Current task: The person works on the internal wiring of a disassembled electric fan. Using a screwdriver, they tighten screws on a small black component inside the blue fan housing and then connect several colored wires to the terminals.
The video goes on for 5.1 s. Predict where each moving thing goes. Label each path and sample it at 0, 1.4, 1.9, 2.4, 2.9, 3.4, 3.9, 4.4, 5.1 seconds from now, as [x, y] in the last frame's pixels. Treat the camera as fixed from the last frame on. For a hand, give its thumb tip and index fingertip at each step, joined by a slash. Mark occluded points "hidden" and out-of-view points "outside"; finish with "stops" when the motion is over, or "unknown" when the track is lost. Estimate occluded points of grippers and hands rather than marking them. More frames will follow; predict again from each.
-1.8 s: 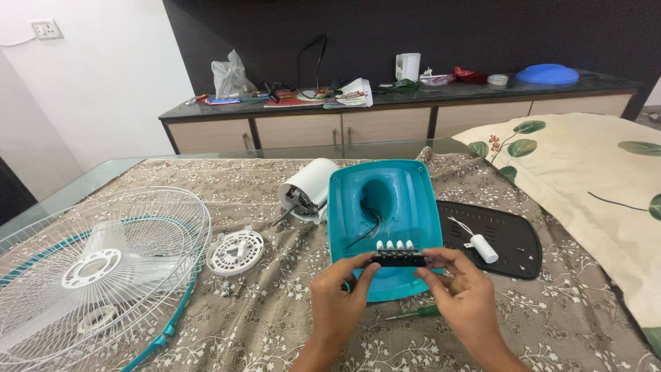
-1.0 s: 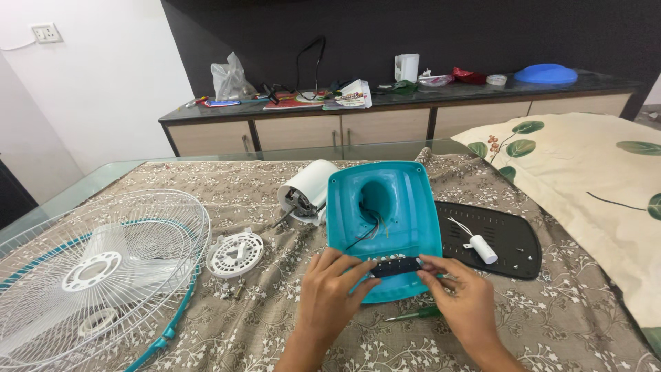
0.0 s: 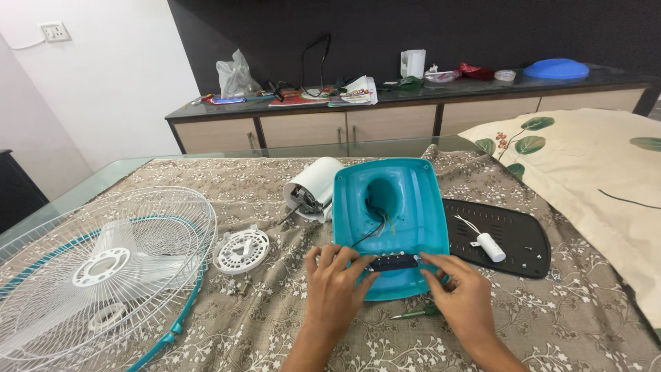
left hand: [377, 277]/[370, 259] [376, 273]/[331, 228] [377, 269]/[354, 246] [379, 269]/[355, 247] [387, 265]/[357, 249] [388, 264]/[357, 244] [385, 257]/[359, 250] stops
right hand: [424, 275]/[423, 253] [420, 271]/[420, 256] [421, 274]/[423, 251] [407, 287]/[396, 259] [403, 288]/[398, 257] [407, 289]/[399, 257] [405, 290]/[399, 255] [410, 281]/[406, 255] [557, 257]/[550, 249]

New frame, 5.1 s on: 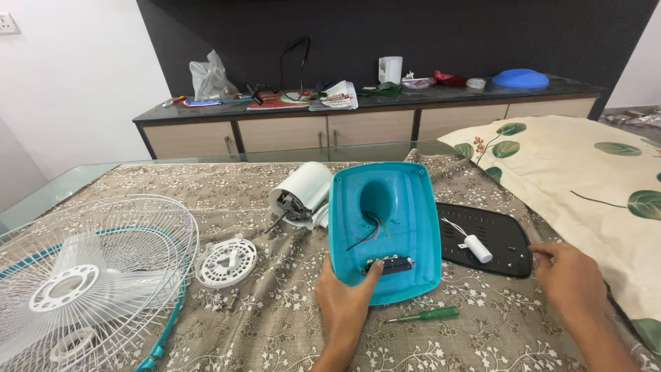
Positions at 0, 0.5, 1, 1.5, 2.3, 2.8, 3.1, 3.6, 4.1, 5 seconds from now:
small silver screw: [523, 257] hidden hidden hidden hidden [537, 222] [432, 253] [412, 266] stops
right hand: [539, 256]/[532, 249] [542, 272]/[518, 251] [532, 263]/[520, 248] [537, 274]/[513, 258] [512, 270]/[506, 259] [541, 232]/[540, 226] [439, 264]/[437, 251] [419, 273]/[416, 265] stops

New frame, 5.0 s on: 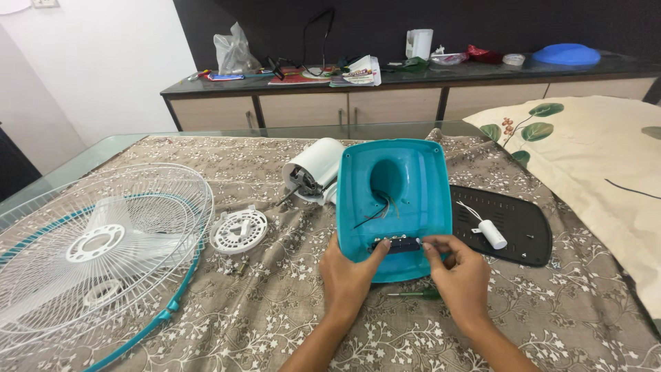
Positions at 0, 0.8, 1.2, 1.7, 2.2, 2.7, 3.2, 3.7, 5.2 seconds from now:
green-handled screwdriver: [421, 295] [421, 295] [421, 295] [421, 295] [421, 295] [450, 272] [458, 268] [455, 262] [449, 263]
left hand: [387, 243]/[363, 233] [386, 250]/[361, 242] [386, 252]/[362, 245] [387, 253]/[365, 246] [389, 250]/[367, 243] stops
right hand: [427, 248]/[425, 240] [423, 253]/[426, 248] [423, 255]/[427, 250] [427, 251]/[426, 249] [430, 294]/[443, 278] [454, 286]/[451, 267] [459, 275]/[457, 256] [455, 271]/[457, 253] [449, 272]/[451, 256]

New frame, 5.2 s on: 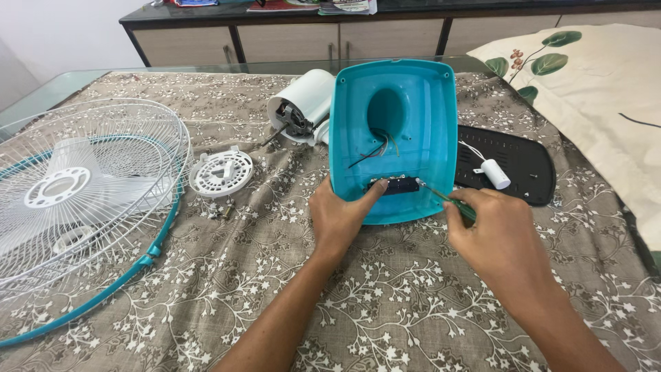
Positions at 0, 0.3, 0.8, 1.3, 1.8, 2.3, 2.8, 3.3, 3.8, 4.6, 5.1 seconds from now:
right hand: [450, 210]/[452, 194] [449, 198]/[454, 192] [444, 209]/[447, 195] [440, 204]/[444, 197] [442, 199]/[449, 199] [444, 194]/[451, 200] [439, 208]/[446, 196] [439, 200]/[448, 195] [441, 213]/[454, 198] [442, 198]/[452, 197] [443, 206]/[450, 198]

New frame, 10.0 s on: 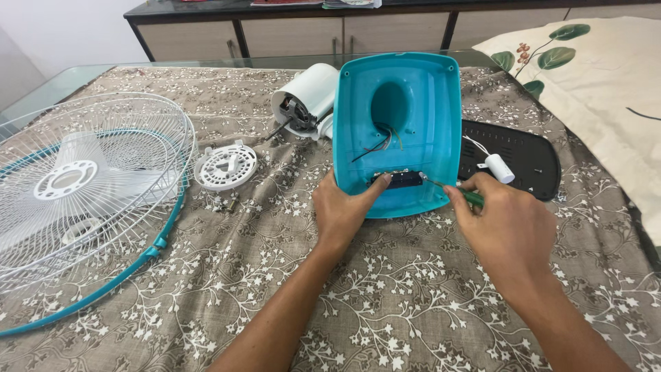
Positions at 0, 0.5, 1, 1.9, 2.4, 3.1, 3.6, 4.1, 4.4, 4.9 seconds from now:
green-handled screwdriver: [455, 191] [450, 192] [456, 191] [443, 188] [443, 185] [445, 184] [470, 198] [578, 161] [564, 173] [555, 177]
right hand: [447, 193]/[464, 194] [444, 190]/[463, 197] [447, 197]/[464, 193] [441, 197]/[463, 204] [442, 186]/[455, 196] [445, 183]/[453, 204] [460, 202]/[463, 207] [558, 164]/[568, 160] [543, 187]/[549, 179] [544, 196]/[547, 187]

